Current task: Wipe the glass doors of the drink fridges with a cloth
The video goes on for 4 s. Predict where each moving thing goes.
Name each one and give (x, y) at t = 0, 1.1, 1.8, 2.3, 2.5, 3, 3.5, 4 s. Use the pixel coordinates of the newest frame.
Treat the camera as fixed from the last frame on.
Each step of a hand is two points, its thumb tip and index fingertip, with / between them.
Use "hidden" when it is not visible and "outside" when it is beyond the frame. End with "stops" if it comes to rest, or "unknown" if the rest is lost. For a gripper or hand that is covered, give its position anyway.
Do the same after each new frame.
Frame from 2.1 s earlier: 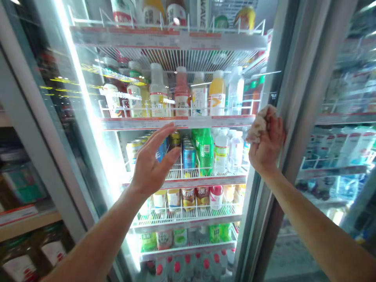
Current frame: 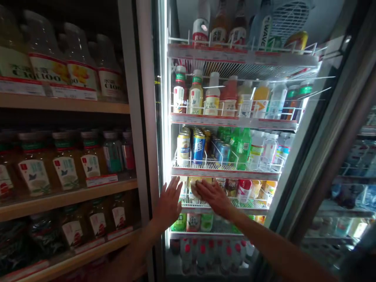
crumpled stained white cloth: (199, 187) (216, 134) (217, 94) (225, 94) (168, 79) (216, 74) (230, 78) (254, 84)
left hand: (177, 198)/(184, 181) (215, 142)/(213, 127) (215, 105)/(215, 88) (217, 104)/(222, 87) (177, 89)/(168, 73) (217, 88)/(218, 69) (227, 91)/(230, 72) (249, 96)/(253, 79)
right hand: (206, 191)/(194, 185) (253, 152)/(255, 139) (253, 151)/(258, 138) (252, 113)/(264, 93) (252, 115)/(265, 94) (251, 117)/(263, 97) (263, 115)/(276, 96) (278, 119)/(295, 99)

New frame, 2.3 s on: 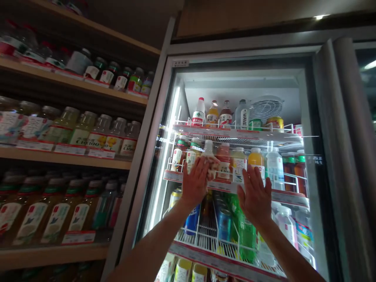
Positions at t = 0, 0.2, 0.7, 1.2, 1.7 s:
crumpled stained white cloth: (209, 164) (163, 151) (200, 149) (212, 153) (234, 158)
left hand: (201, 172)/(205, 159) (169, 158)/(165, 146) (201, 159)/(202, 145) (210, 162)/(211, 149) (231, 168)/(232, 154)
right hand: (237, 184)/(242, 167) (238, 186)/(243, 169) (237, 189)/(241, 172) (251, 189)/(256, 172) (270, 195)/(277, 178)

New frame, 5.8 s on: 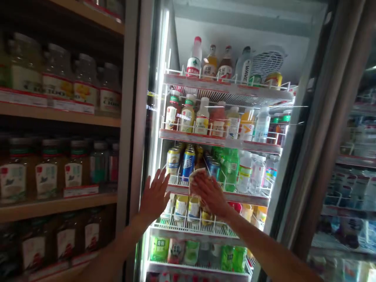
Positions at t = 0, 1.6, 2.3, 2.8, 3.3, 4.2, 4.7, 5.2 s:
crumpled stained white cloth: (197, 180) (207, 195) (254, 152) (282, 155) (264, 176) (181, 197) (157, 220) (167, 206)
left hand: (167, 189)/(171, 173) (203, 202)/(193, 186) (211, 185)/(209, 177) (206, 207)/(211, 191) (203, 219)/(209, 202) (148, 223)/(156, 201) (137, 224)/(145, 202) (143, 215)/(148, 193)
right hand: (201, 185)/(193, 174) (205, 189)/(205, 184) (248, 165)/(245, 155) (275, 173)/(273, 162) (262, 194)/(258, 180) (187, 205)/(174, 197) (162, 217)/(150, 211) (173, 207)/(159, 200)

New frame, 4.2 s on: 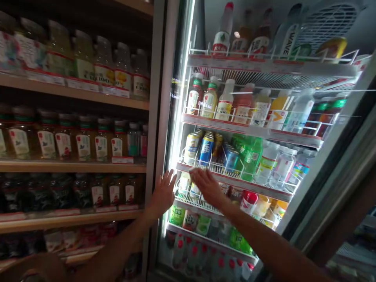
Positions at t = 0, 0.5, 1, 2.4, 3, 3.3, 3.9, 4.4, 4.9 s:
crumpled stained white cloth: (197, 175) (176, 190) (184, 181) (277, 153) (274, 170) (270, 153) (260, 109) (211, 81) (186, 99)
left hand: (169, 191)/(176, 176) (161, 190)/(167, 174) (165, 184)/(169, 168) (221, 179)/(228, 166) (223, 169)/(232, 157) (217, 158)/(224, 143) (185, 139)/(183, 126) (173, 144)/(174, 130) (164, 142)/(165, 126)
right hand: (202, 183)/(191, 174) (180, 189)/(171, 182) (190, 182)/(178, 175) (273, 172)/(264, 159) (288, 170)/(279, 157) unknown

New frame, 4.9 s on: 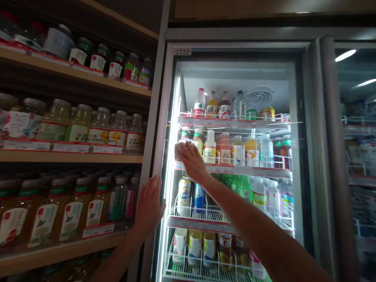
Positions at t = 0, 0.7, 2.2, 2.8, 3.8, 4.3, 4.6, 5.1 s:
crumpled stained white cloth: (181, 152) (244, 151) (217, 135) (221, 169) (202, 178) (184, 178) (212, 186) (214, 163)
left hand: (161, 197)/(162, 180) (256, 161)/(254, 146) (231, 143)/(233, 135) (215, 170)/(220, 160) (209, 185)/(212, 176) (197, 186)/(197, 175) (212, 191)/(216, 182) (223, 173)/(226, 163)

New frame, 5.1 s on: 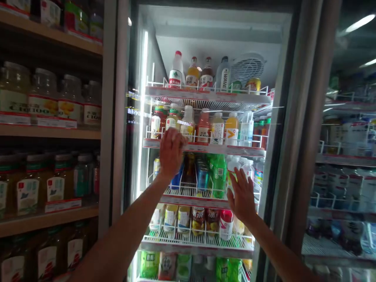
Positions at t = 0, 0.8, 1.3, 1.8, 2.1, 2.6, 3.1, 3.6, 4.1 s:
crumpled stained white cloth: (177, 140) (230, 144) (257, 147) (228, 180) (194, 171) (156, 191) (169, 205) (176, 180) (208, 183)
left hand: (188, 151)/(190, 140) (233, 158)/(240, 148) (257, 161)/(264, 151) (226, 189)/(233, 180) (197, 191)/(204, 182) (153, 198)/(160, 191) (165, 206)/(175, 200) (160, 204)/(163, 185) (147, 221)/(157, 201)
right hand: (230, 188)/(229, 173) (255, 193)/(256, 177) (270, 193)/(276, 177) (253, 200)/(255, 184) (233, 206)/(231, 190) (206, 217)/(199, 200) (187, 224)/(176, 207) (161, 205)/(158, 192) (197, 198)/(191, 186)

